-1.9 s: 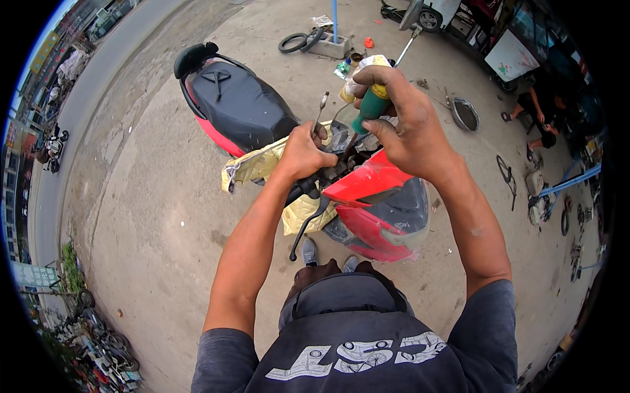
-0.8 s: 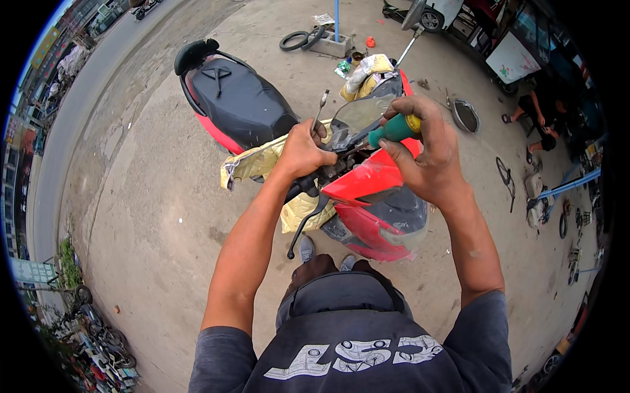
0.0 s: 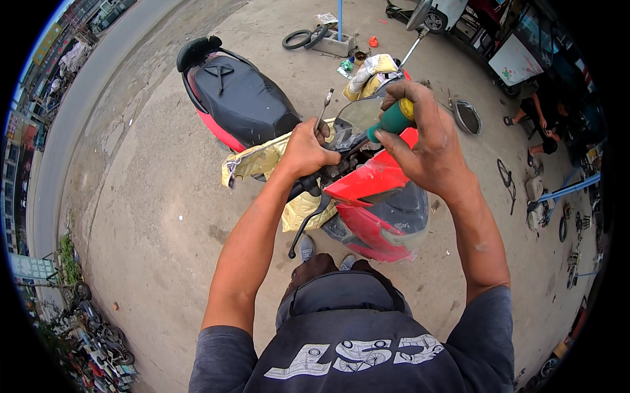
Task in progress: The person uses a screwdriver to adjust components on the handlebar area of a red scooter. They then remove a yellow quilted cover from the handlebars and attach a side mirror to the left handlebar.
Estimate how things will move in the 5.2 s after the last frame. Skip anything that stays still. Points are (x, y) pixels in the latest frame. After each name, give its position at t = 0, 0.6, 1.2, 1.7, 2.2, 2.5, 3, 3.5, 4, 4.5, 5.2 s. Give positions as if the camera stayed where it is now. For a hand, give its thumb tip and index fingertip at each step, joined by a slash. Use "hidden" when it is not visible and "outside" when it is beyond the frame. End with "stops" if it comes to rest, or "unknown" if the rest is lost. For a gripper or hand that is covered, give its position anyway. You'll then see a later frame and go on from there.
green and yellow screwdriver: (385, 126) (378, 118) (366, 114) (367, 113) (372, 113) (375, 111) (371, 114) (360, 114) (358, 112) stops
right hand: (385, 136)/(389, 90) (372, 129)/(376, 74) (365, 122)/(363, 68) (360, 123)/(368, 59) (365, 120)/(383, 63) (370, 111)/(384, 59) (369, 123)/(366, 67) (361, 124)/(351, 64) (357, 118)/(348, 64) (353, 119)/(349, 61) (355, 119)/(354, 60)

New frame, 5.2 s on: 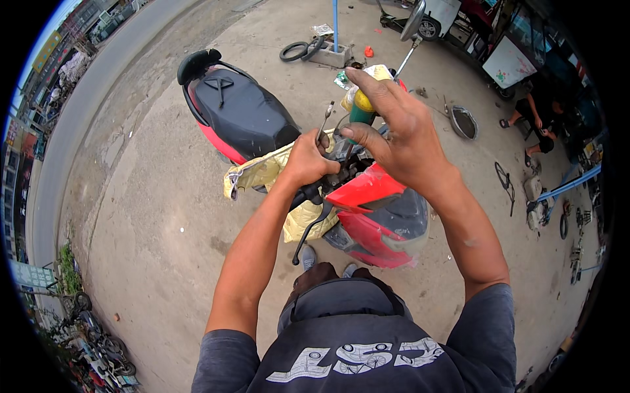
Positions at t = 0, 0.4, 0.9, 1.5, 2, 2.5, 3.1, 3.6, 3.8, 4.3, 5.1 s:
green and yellow screwdriver: (359, 119) (359, 122) (361, 119) (362, 126) (364, 130) (373, 136) (368, 133) (363, 130) (371, 128) (370, 128) (369, 135)
small metal wrench: (326, 120) (327, 121) (327, 121) (329, 122) (337, 125) (290, 156) (298, 175) stops
left hand: (335, 166)/(322, 149) (337, 167)/(324, 148) (336, 167)/(323, 149) (339, 168)/(325, 150) (343, 168)/(328, 148) (307, 177)/(287, 180) (304, 188)/(288, 197) stops
right hand: (354, 128)/(352, 73) (350, 129)/(353, 75) (361, 127)/(358, 78) (355, 132)/(360, 79) (359, 137)/(366, 87) (364, 142)/(384, 89) (353, 146)/(372, 90) (355, 142)/(363, 87) (366, 133)/(373, 82) (358, 134)/(375, 84) (364, 146)/(374, 95)

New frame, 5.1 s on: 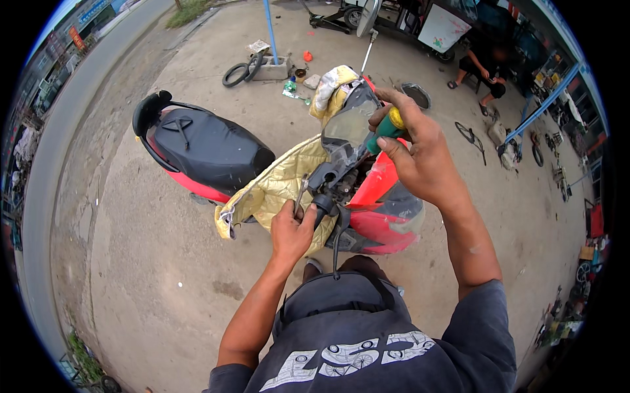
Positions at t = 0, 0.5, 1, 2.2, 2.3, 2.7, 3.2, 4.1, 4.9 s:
right hand: (377, 146)/(378, 98) (378, 138)/(379, 90) (378, 136)/(378, 100) (367, 145)/(363, 114) (363, 143)/(360, 109) (369, 141)/(368, 106) (368, 139)/(372, 104) (383, 151)/(377, 103) (379, 150)/(380, 109)

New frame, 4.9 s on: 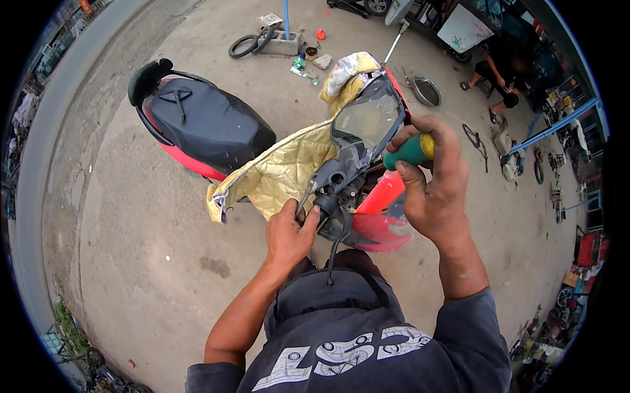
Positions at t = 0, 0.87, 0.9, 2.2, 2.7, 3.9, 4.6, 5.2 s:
green and yellow screwdriver: (401, 156) (422, 163) (423, 163) (413, 167) (419, 161) (422, 160) (389, 152) (390, 143)
small metal wrench: (304, 198) (303, 189) (303, 189) (297, 186) stops
left hand: (317, 209)/(300, 222) (313, 201)/(297, 216) (312, 201)/(296, 215) (308, 200)/(292, 211) stops
right hand: (400, 162)/(413, 120) (418, 161)/(443, 121) (418, 163)/(444, 122) (412, 171)/(423, 128) (419, 164)/(430, 123) (423, 165)/(430, 124) (380, 164)/(387, 96) (382, 149)/(379, 95)

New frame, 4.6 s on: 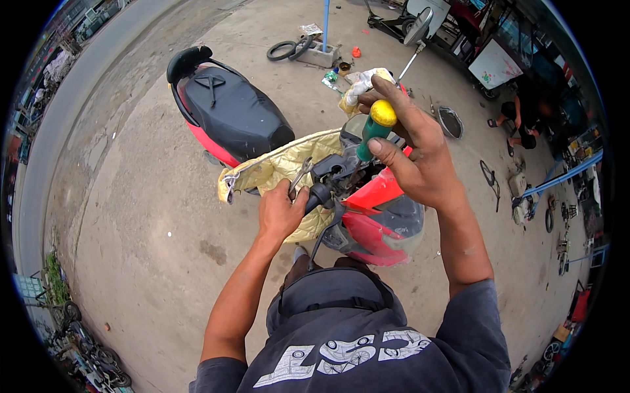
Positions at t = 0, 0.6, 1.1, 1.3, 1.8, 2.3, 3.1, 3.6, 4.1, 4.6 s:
green and yellow screwdriver: (371, 138) (374, 131) (371, 135) (373, 128) (379, 138) (381, 135) (373, 135) (368, 133) (364, 124) (365, 119)
left hand: (305, 189)/(289, 201) (306, 190)/(290, 200) (307, 190)/(290, 200) (306, 190)/(291, 199) (314, 188)/(300, 193) (316, 188)/(302, 193) (312, 193)/(297, 198) (308, 193)/(291, 201) (303, 193)/(285, 203) (302, 191)/(283, 202)
right hand: (363, 148)/(373, 89) (368, 138)/(367, 89) (367, 141)/(368, 91) (372, 135)/(373, 88) (377, 130)/(386, 94) (380, 135)/(384, 90) (370, 138)/(374, 95) (363, 137)/(365, 96) (353, 134)/(356, 92) (353, 126)/(364, 84)

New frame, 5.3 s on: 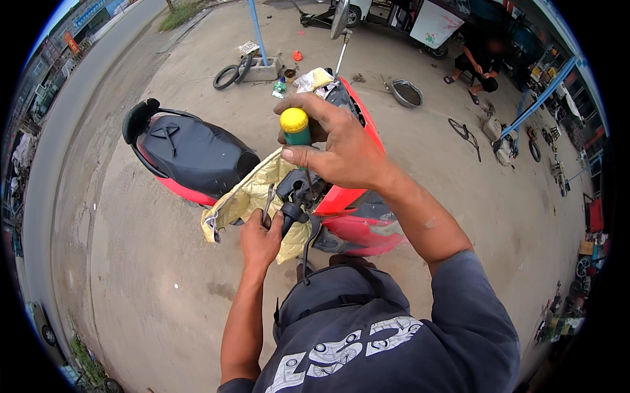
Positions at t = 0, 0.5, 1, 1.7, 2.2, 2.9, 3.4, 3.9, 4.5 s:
green and yellow screwdriver: (298, 141) (306, 139) (308, 138) (309, 142) (336, 133) (369, 242) (353, 239) (333, 236) (328, 234)
small metal wrench: (268, 203) (270, 205) (273, 204) (277, 205) (255, 196) (355, 271) hidden hidden hidden
left hand: (278, 213)/(265, 229) (281, 215)/(268, 230) (284, 213)/(271, 228) (287, 215)/(274, 228) (269, 205)/(258, 221) (364, 273)/(355, 263) (405, 303)/(412, 294) (423, 337)/(437, 328) (382, 295)/(386, 281)
right hand: (288, 151)/(282, 108) (295, 149)/(298, 112) (299, 148)/(289, 105) (299, 146)/(298, 105) (323, 131)/(342, 89) (360, 250)/(366, 237) (365, 248)/(370, 238) (346, 243)/(350, 235) (344, 244)/(347, 233)

